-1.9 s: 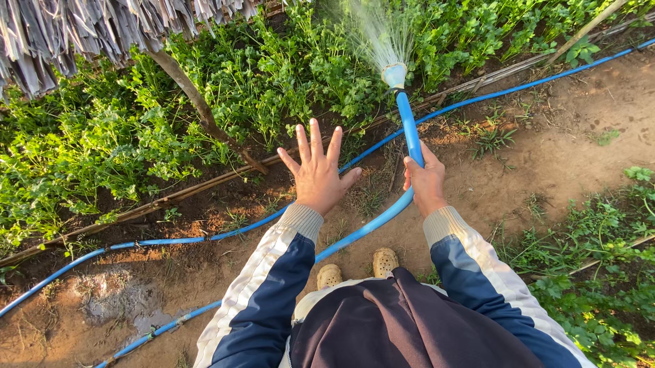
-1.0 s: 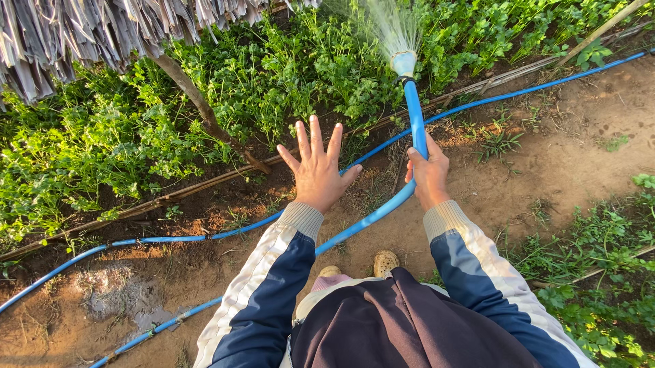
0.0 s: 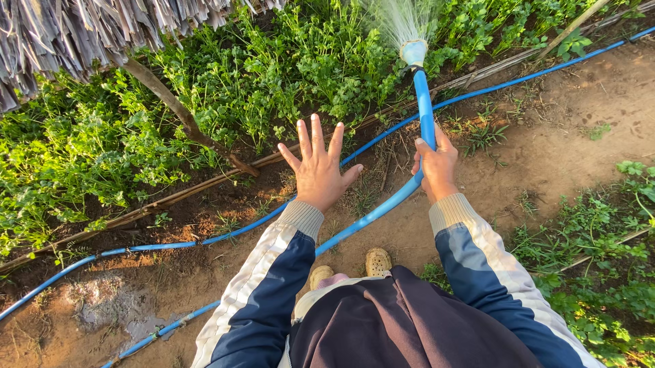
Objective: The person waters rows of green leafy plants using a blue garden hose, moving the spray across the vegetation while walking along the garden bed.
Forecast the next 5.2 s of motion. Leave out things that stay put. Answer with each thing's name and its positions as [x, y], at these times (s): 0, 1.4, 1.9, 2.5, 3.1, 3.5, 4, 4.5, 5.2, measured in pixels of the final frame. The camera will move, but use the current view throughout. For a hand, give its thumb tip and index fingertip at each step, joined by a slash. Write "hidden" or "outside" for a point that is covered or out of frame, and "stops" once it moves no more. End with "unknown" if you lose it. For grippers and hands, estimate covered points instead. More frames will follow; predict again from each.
blue garden hose with sprinkler head: [427, 119] [428, 183] [427, 190] [417, 164] [407, 137] [417, 136] [422, 141] [458, 152] [504, 137]
left hand: [362, 170]/[340, 124] [359, 203]/[345, 154] [359, 202]/[346, 153] [351, 188]/[335, 139] [344, 169]/[323, 122] [343, 172]/[325, 125] [345, 173]/[325, 123] [374, 181]/[353, 130] [422, 157]/[401, 103]
right hand: [417, 141]/[426, 122] [416, 201]/[426, 187] [415, 206]/[425, 194] [407, 183]/[418, 168] [397, 156]/[407, 137] [405, 155]/[415, 136] [412, 161]/[423, 143] [446, 175]/[456, 155] [493, 163]/[503, 138]

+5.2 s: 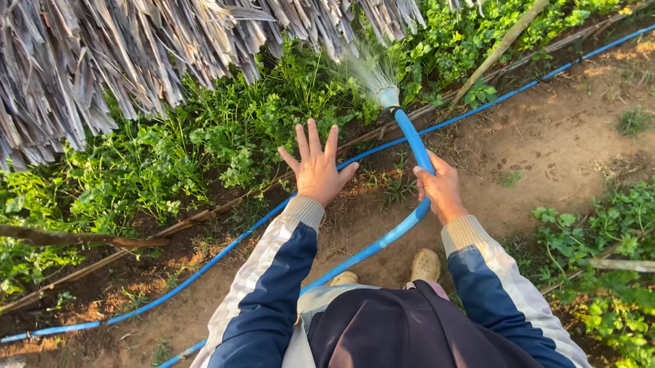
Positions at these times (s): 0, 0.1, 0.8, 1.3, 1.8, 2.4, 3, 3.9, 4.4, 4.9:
blue garden hose with sprinkler head: [419, 148] [417, 145] [421, 152] [407, 169] [409, 166] [408, 154] [397, 131] [398, 122] [401, 132] [407, 151]
left hand: [356, 168]/[333, 126] [357, 163]/[334, 121] [377, 146]/[348, 115] [374, 174]/[346, 146] [369, 176]/[341, 148] [367, 173]/[337, 144] [363, 169]/[329, 140] [362, 170]/[329, 142] [365, 170]/[332, 142] [373, 168]/[340, 139]
right hand: [414, 169]/[419, 150] [414, 166]/[419, 146] [423, 170]/[423, 155] [409, 187]/[409, 170] [412, 184]/[413, 168] [411, 173]/[414, 157] [398, 152]/[399, 134] [398, 144]/[402, 123] [404, 153]/[407, 134] [407, 167]/[406, 156]

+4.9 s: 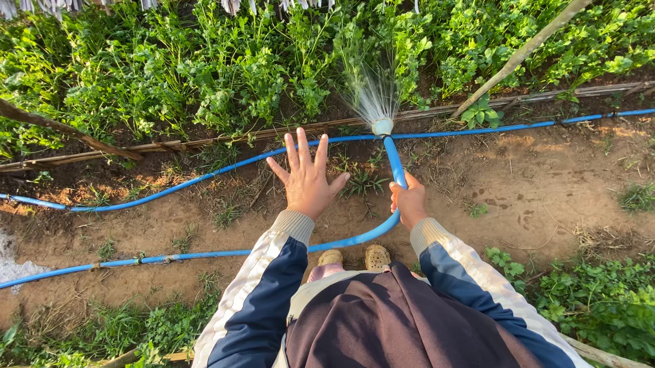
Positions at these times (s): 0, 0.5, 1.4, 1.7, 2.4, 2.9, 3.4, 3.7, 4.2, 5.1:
blue garden hose with sprinkler head: [396, 167] [414, 161] [426, 150] [426, 149] [429, 152] [423, 168] [419, 173] [423, 173] [421, 161] [423, 141]
left hand: [348, 178]/[323, 135] [351, 178]/[327, 133] [355, 180]/[331, 133] [355, 182]/[332, 134] [357, 183]/[333, 136] [361, 185]/[342, 138] [360, 187]/[342, 140] [357, 186]/[339, 140] [349, 182]/[328, 137] [347, 181]/[323, 138]
right hand: [390, 184]/[394, 171] [406, 180]/[412, 166] [415, 172]/[428, 153] [414, 172]/[428, 153] [418, 172]/[428, 155] [414, 186]/[423, 174] [411, 191]/[415, 181] [414, 189]/[420, 178] [412, 181]/[421, 166] [411, 166]/[424, 147]

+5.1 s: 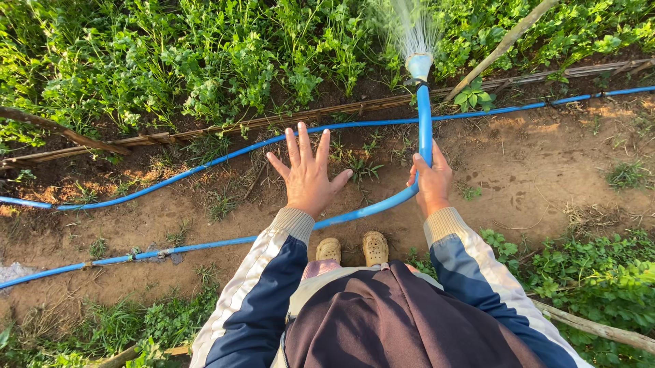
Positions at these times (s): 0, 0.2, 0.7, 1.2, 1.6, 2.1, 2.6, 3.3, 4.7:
blue garden hose with sprinkler head: [426, 131] [423, 134] [395, 158] [364, 173] [354, 174] [399, 163] [363, 183] [384, 172] [453, 175]
left hand: [351, 175]/[326, 131] [352, 176]/[327, 133] [353, 184]/[325, 143] [348, 191]/[318, 152] [330, 201]/[296, 164] [335, 202]/[303, 165] [332, 196]/[304, 155] [316, 201]/[296, 156] [396, 186]/[388, 137]
right hand: [415, 157]/[427, 137] [413, 157]/[425, 138] [392, 177]/[396, 161] [368, 192]/[368, 173] [359, 195]/[360, 175] [392, 185]/[399, 168] [364, 204]/[368, 186] [375, 191]/[382, 176] [441, 192]/[447, 183]

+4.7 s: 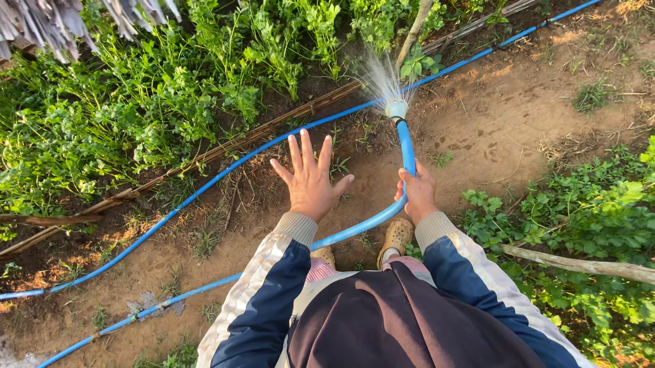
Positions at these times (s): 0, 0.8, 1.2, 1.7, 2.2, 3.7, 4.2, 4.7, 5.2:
blue garden hose with sprinkler head: [407, 150] [434, 119] [430, 101] [431, 104] [430, 87] [431, 62] [425, 92] [416, 114] [415, 116]
left hand: [351, 181]/[327, 137] [370, 162]/[344, 118] [372, 154]/[346, 109] [371, 149]/[342, 101] [367, 145]/[334, 94] [375, 124]/[339, 78] [371, 132]/[337, 86] [362, 143]/[330, 98] [361, 143]/[330, 98]
right hand: [401, 170]/[405, 160] [431, 141]/[434, 125] [426, 124]/[432, 103] [425, 128]/[432, 107] [425, 116]/[434, 92] [426, 90]/[431, 66] [420, 115]/[423, 98] [412, 135]/[416, 121] [411, 138]/[416, 123]

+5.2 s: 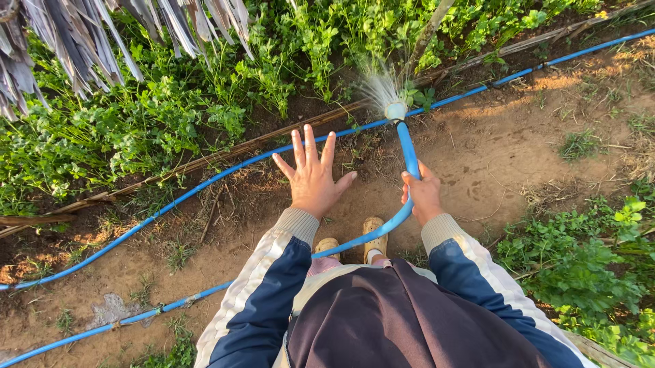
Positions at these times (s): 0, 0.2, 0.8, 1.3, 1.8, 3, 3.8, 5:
blue garden hose with sprinkler head: [409, 154] [409, 146] [415, 138] [418, 147] [411, 171] [463, 143] [504, 73] [496, 61]
left hand: [355, 177]/[331, 132] [355, 175]/[329, 129] [358, 176]/[331, 129] [361, 180]/[338, 132] [356, 188]/[341, 136] [405, 151]/[392, 99] [438, 121]/[425, 70] [467, 80]/[448, 31]
right hand: [403, 175]/[410, 160] [403, 168]/[410, 152] [407, 162]/[415, 141] [410, 170]/[420, 150] [402, 194]/[412, 177] [454, 165]/[463, 150] [497, 91]/[503, 72] [492, 83]/[497, 65]

